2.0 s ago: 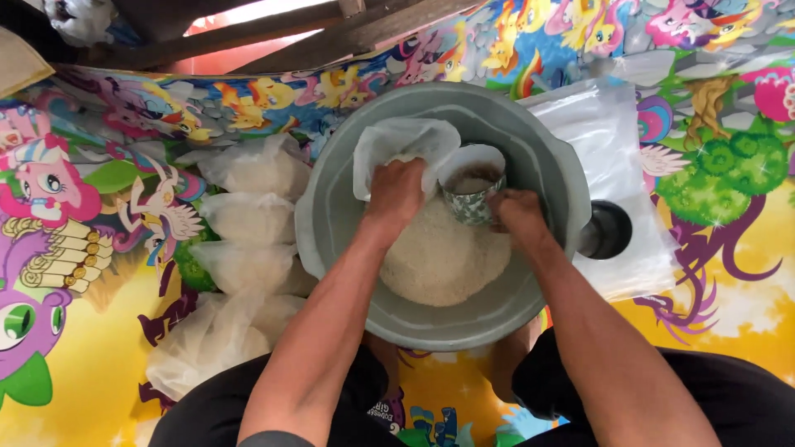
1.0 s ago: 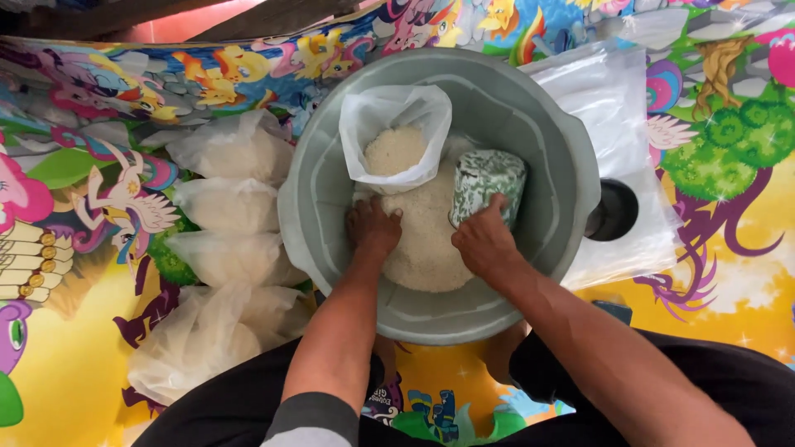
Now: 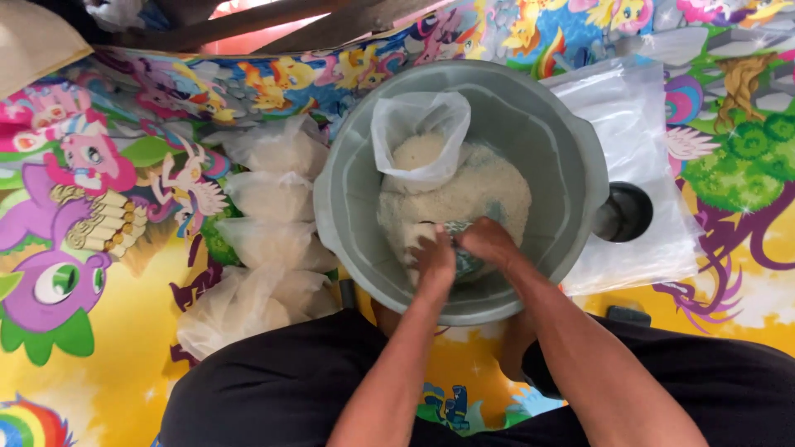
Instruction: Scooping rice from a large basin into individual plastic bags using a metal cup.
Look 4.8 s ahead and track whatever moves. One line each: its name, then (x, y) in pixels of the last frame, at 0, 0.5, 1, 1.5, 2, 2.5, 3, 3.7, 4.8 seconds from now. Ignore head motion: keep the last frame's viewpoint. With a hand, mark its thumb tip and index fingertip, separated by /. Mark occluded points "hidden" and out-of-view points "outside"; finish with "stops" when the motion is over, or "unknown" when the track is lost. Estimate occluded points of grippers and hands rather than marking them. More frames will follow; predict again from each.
green and white enamel mug: (457, 248) (453, 246) (456, 247) (500, 193) (519, 181) (568, 132) (571, 123) (560, 168) (571, 152)
small metal measuring cup: (624, 212) (624, 212) (624, 212) (624, 212) (639, 209) (586, 324) (459, 202) (463, 214) (460, 236)
left hand: (436, 226)/(418, 240) (368, 160)/(360, 175) (361, 167)/(375, 181) (604, 312)/(595, 318) (633, 253)/(635, 242) (564, 380)/(568, 370) (443, 239)/(448, 236) (453, 248)/(453, 245) (378, 201)/(370, 202)
right hand: (460, 235)/(466, 243) (476, 239)/(486, 251) (478, 237)/(489, 253) (543, 193)/(559, 199) (572, 187)/(575, 212) (626, 144)/(622, 171) (631, 133)/(623, 159) (606, 163)/(637, 186) (620, 139)/(643, 150)

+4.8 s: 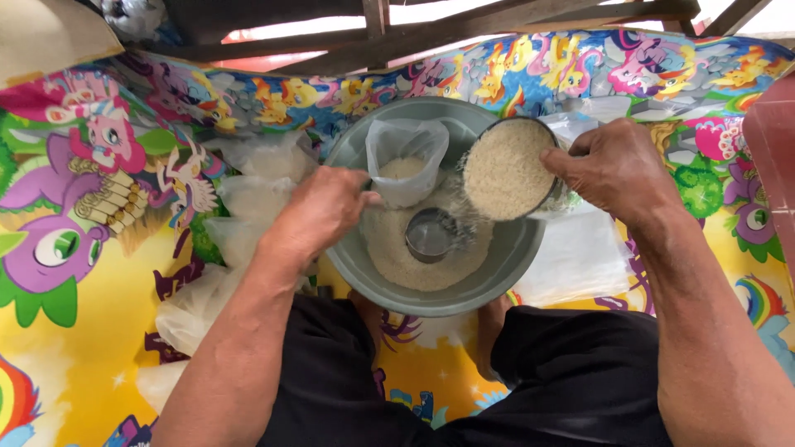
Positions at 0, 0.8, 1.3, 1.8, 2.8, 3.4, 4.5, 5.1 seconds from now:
green and white enamel mug: (519, 170) (528, 169) (528, 169) (521, 167) (514, 168) (541, 158) (529, 159) (532, 149)
left hand: (371, 199)/(364, 202) (332, 206)/(327, 204) (332, 208)/(327, 204) (320, 208)/(314, 196) (312, 206)/(308, 205) stops
right hand: (552, 160)/(569, 171) (556, 151)/(578, 154) (551, 149)/(572, 149) (548, 146)/(570, 141) (538, 144)/(566, 135) (563, 131)/(596, 128) (537, 128)/(585, 144) (552, 113)/(588, 133)

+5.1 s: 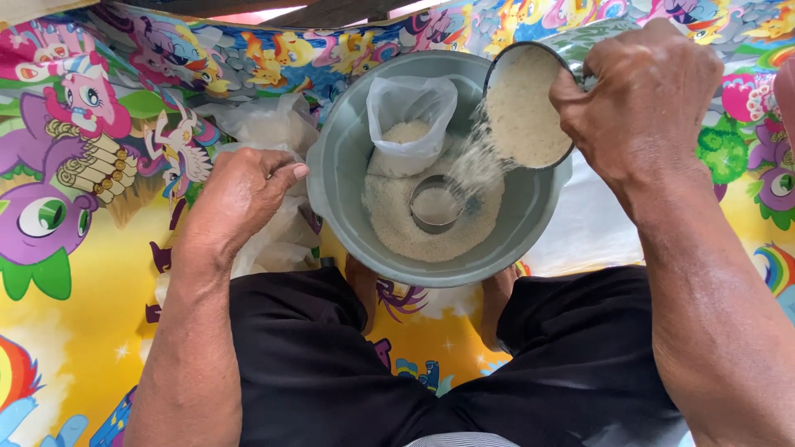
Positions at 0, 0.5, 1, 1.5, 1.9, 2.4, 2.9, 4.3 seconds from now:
green and white enamel mug: (542, 103) (534, 87) (533, 66) (544, 51) (536, 50) (545, 47) (534, 51) (538, 42)
right hand: (566, 61)/(605, 83) (580, 56)/(601, 61) (584, 32)/(602, 43) (570, 22)/(597, 26) (576, 18)/(601, 25) (589, 11)/outside (573, 4)/outside outside

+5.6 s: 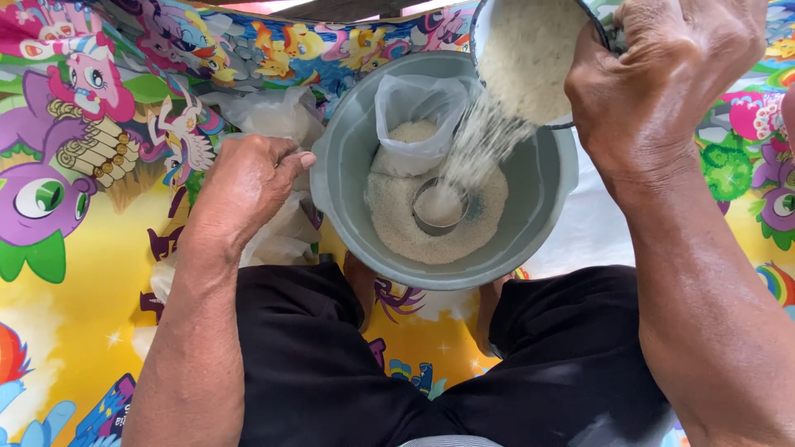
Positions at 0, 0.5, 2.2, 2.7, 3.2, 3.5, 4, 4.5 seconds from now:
green and white enamel mug: (543, 55) (536, 52) (534, 50) (540, 44) (548, 37) (552, 33) (556, 22) (546, 37)

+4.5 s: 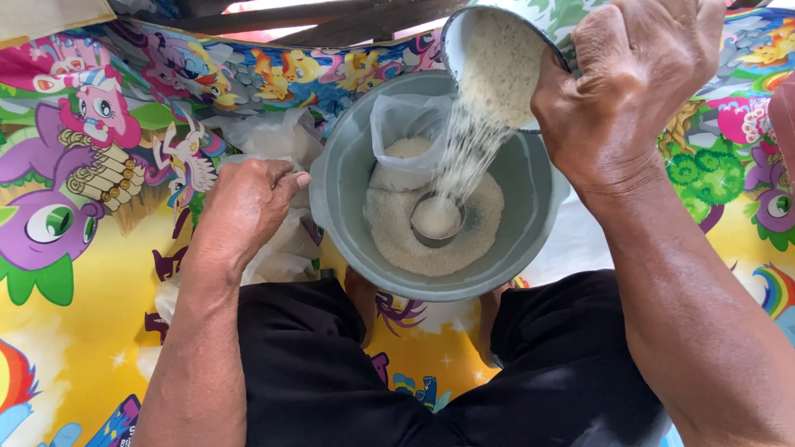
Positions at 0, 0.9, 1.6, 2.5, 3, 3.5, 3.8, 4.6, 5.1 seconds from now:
green and white enamel mug: (522, 60) (519, 65) (516, 64) (518, 62) (505, 62) (514, 65) (510, 68) (506, 64) (512, 70)
right hand: (546, 31)/(574, 42) (547, 36)/outside (545, 31)/(560, 2) (553, 37)/outside (535, 40)/outside (554, 40)/outside (529, 39)/(558, 28) (524, 44)/(555, 67) (522, 44)/(573, 89)

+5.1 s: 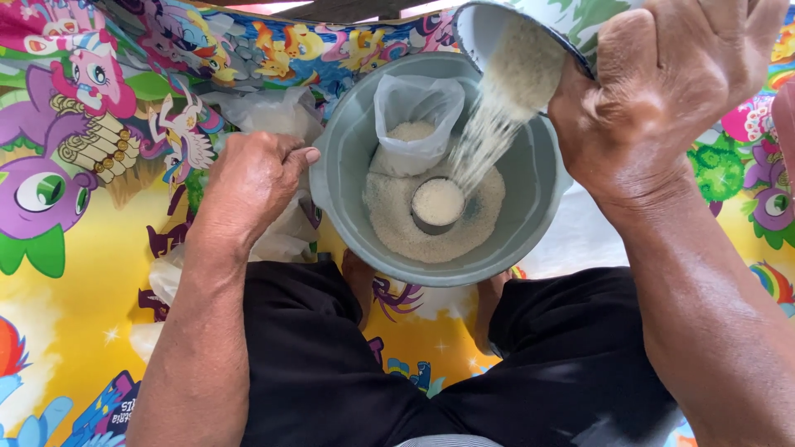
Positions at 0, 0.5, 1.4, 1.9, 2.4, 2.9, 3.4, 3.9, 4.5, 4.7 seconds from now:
green and white enamel mug: (539, 43) (519, 28) (526, 37) (526, 32) (542, 31) (559, 29) (552, 45) (715, 110) (600, 226) (600, 220)
left hand: (308, 155)/(307, 154) (306, 156)/(303, 158) (305, 156)/(305, 158) (303, 157)/(305, 155) (304, 159)/(302, 154) (301, 157)/(299, 153) (304, 159)/(301, 153) (271, 159)/(274, 149) (254, 303)/(255, 295) (306, 309)/(300, 297)
right hand: (550, 16)/(605, 65) (562, 18)/outside (534, 14)/(588, 60) (572, 17)/(585, 59) (592, 26)/(607, 65) (624, 30)/(618, 7) (591, 62)/(630, 79) (761, 132)/(760, 131) (609, 236)/(607, 245) (612, 248)/(607, 259)

